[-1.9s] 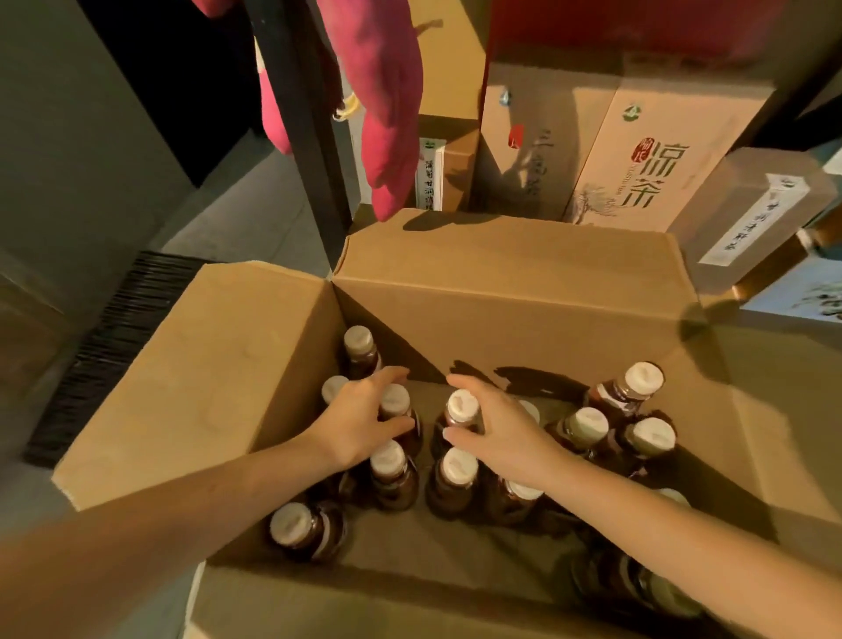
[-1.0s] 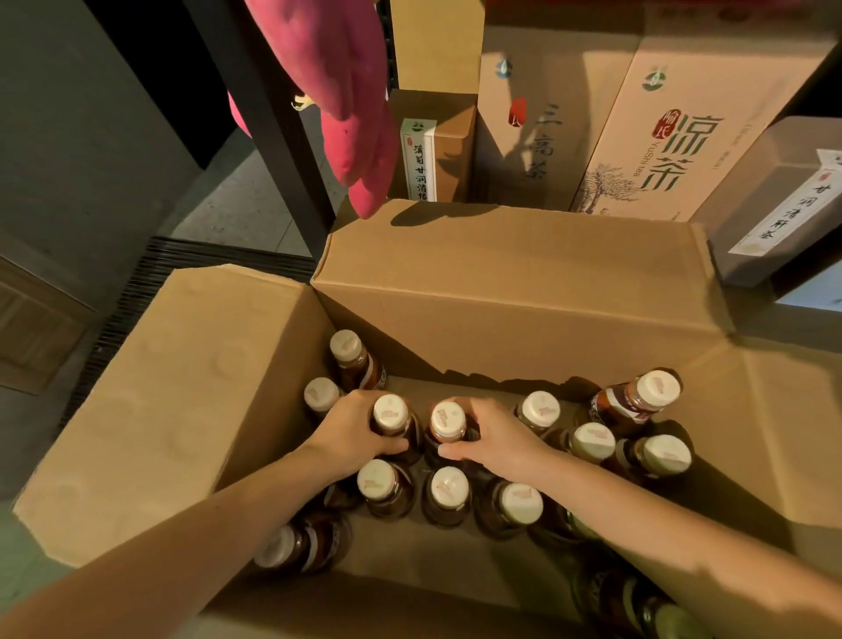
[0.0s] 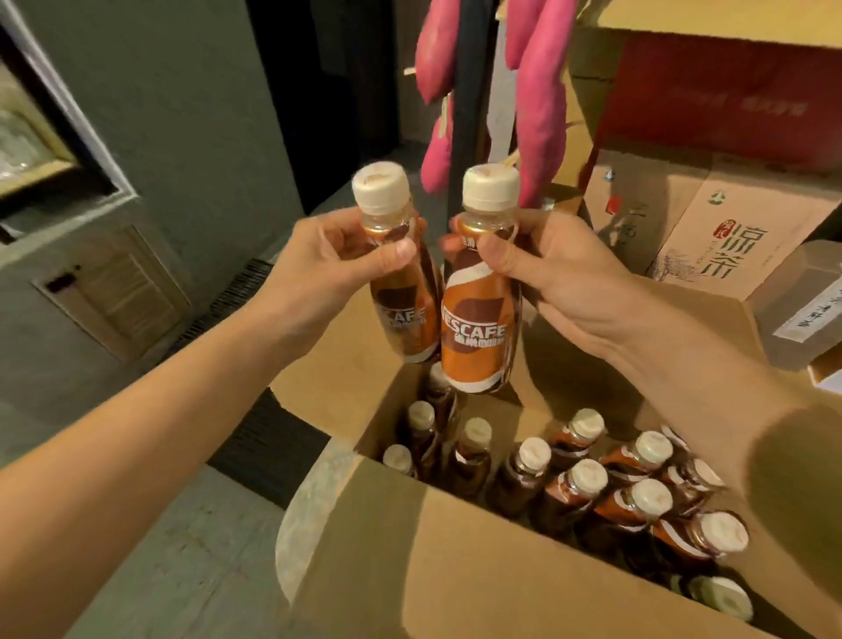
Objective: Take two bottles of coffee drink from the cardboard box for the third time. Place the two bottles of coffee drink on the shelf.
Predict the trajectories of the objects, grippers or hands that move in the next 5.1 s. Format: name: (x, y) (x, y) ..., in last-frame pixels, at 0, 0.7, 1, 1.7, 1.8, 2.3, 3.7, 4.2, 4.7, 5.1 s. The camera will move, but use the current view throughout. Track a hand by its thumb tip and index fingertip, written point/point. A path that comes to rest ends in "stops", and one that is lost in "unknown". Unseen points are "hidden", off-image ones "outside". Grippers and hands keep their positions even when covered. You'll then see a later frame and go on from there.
Nescafe coffee bottle: (400, 274) outside outside outside outside outside outside outside outside outside
Nescafe coffee bottle: (480, 287) outside outside outside outside outside outside outside outside outside
left hand: (425, 248)/(422, 224) outside outside outside outside outside outside outside outside outside
right hand: (480, 248)/(459, 228) outside outside outside outside outside outside outside outside outside

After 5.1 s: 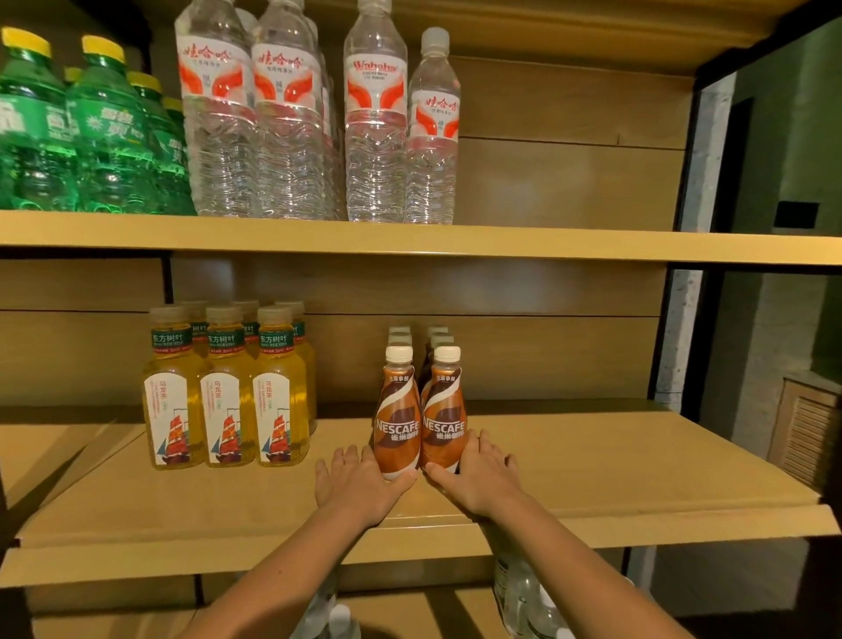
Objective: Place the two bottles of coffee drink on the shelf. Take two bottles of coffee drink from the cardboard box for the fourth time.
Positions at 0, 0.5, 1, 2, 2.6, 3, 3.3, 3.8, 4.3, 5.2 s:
left hand: (417, 466)/(375, 440) (425, 478)/(376, 432) outside unknown
right hand: (424, 461)/(466, 424) (472, 467)/(518, 420) outside unknown

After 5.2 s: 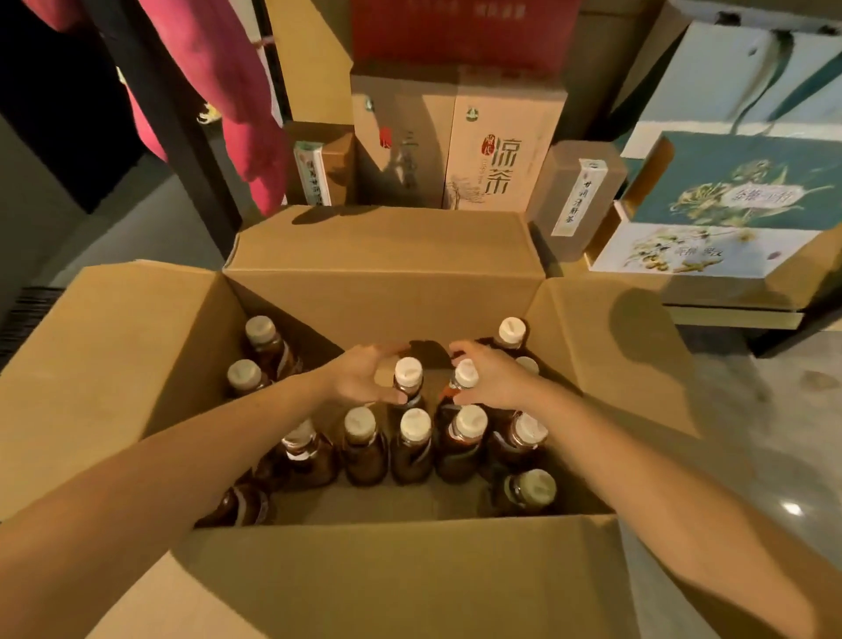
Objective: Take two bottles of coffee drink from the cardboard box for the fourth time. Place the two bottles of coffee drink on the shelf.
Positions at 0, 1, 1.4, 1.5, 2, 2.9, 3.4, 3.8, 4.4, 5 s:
Nescafe coffee bottle: (408, 389) (386, 362) (265, 288) (151, 255) hidden hidden hidden hidden hidden hidden
Nescafe coffee bottle: (460, 389) (434, 363) (355, 277) (283, 235) hidden hidden hidden hidden hidden hidden
left hand: (411, 398)/(409, 349) (397, 367)/(404, 346) (261, 243)/(259, 217) (138, 200)/(148, 180) unknown
right hand: (451, 399)/(450, 350) (422, 367)/(426, 345) (318, 243)/(325, 216) (239, 192)/(244, 162) unknown

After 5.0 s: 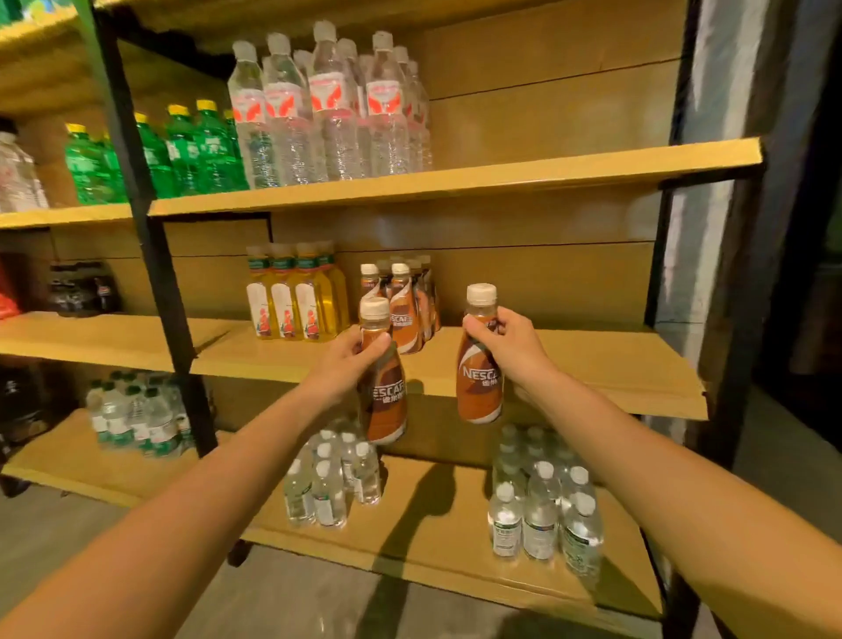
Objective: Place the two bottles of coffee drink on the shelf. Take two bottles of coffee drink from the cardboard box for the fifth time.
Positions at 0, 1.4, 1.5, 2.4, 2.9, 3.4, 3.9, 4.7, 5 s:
Nescafe coffee bottle: (382, 374) (454, 317) (458, 315) (477, 300) (459, 290) hidden hidden hidden hidden
Nescafe coffee bottle: (480, 357) (489, 318) (492, 315) (507, 300) (487, 291) hidden hidden hidden hidden
left hand: (392, 329)/(396, 329) (464, 351)/(454, 353) (467, 348)/(457, 353) (483, 326)/(473, 334) (484, 345)/(474, 319) (793, 543)/(771, 424) unknown
right hand: (465, 317)/(468, 318) (475, 353)/(495, 354) (478, 349)/(501, 354) (497, 332)/(527, 335) (517, 359)/(548, 330) outside unknown

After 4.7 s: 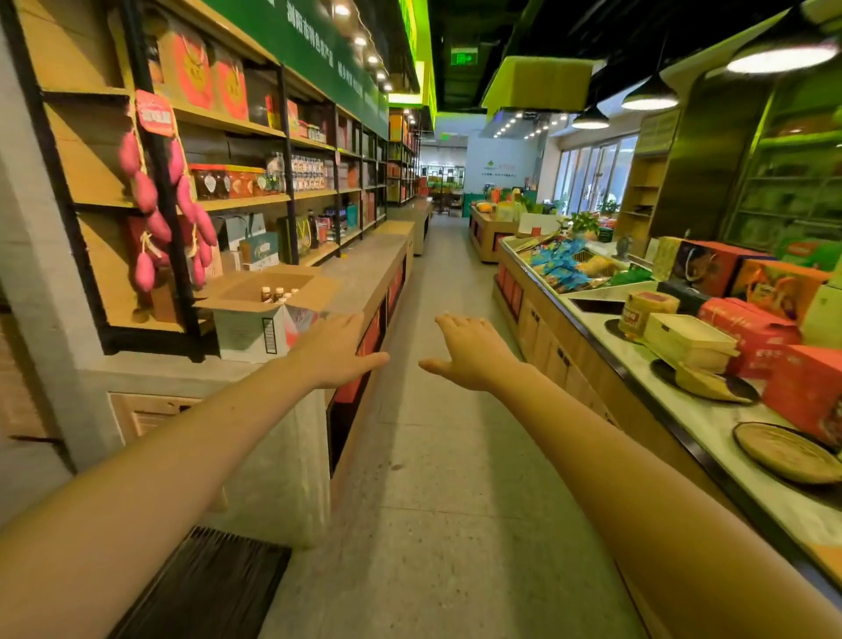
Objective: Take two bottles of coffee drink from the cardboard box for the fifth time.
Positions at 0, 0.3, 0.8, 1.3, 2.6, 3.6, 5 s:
Nescafe coffee bottle: hidden hidden hidden hidden (275, 324) (271, 302) (408, 299)
Nescafe coffee bottle: hidden hidden hidden hidden (281, 317) (271, 300) (335, 285)
left hand: (387, 353)/(359, 325) (401, 302)/(380, 290) (377, 259)/(360, 249) (320, 257)/(307, 249) (278, 320)/(258, 321) (272, 298)/(264, 298) (387, 261)/(387, 271)
right hand: (417, 359)/(437, 320) (428, 310)/(445, 291) (395, 258)/(399, 244) (330, 254)/(329, 241) (280, 317)/(264, 317) (270, 298)/(263, 301) (332, 247)/(335, 263)

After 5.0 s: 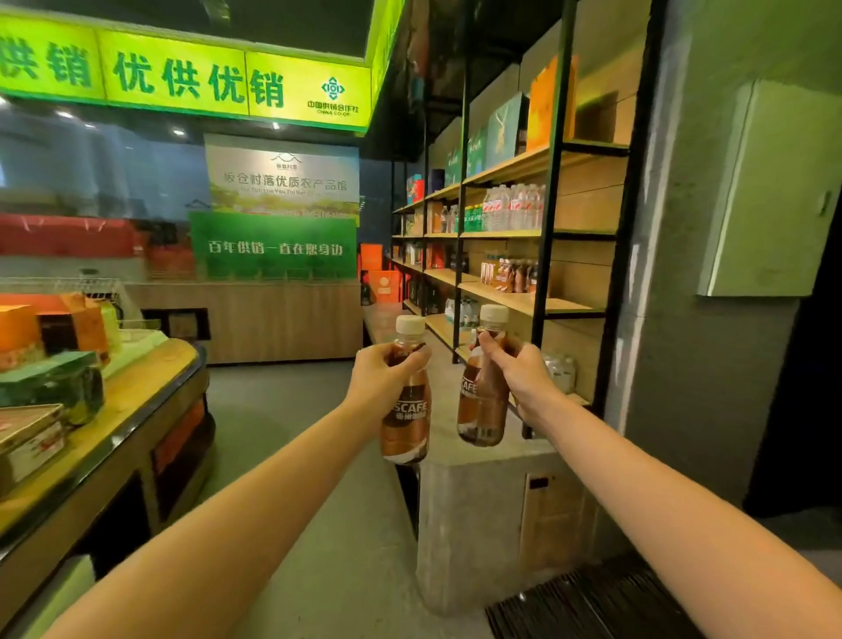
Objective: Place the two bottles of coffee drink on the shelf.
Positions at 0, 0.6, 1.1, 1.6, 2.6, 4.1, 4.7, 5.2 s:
Nescafe coffee bottle: (407, 393) (345, 306) (352, 281) (406, 278) (495, 274) (526, 283) (537, 282) (523, 277)
Nescafe coffee bottle: (484, 378) (384, 300) (383, 283) (429, 280) (504, 275) (529, 283) (542, 283) (531, 279)
left hand: (429, 349)/(426, 355) (354, 285)/(353, 286) (361, 267)/(361, 269) (412, 268)/(412, 269) (498, 263)/(499, 263) (519, 290)/(526, 294) (531, 292)/(538, 294) (516, 287)/(523, 284)
right hand: (479, 333)/(475, 347) (378, 275)/(377, 279) (380, 265)/(380, 268) (426, 267)/(427, 271) (507, 266)/(514, 267) (524, 291)/(537, 292) (532, 292)/(552, 295) (520, 291)/(541, 287)

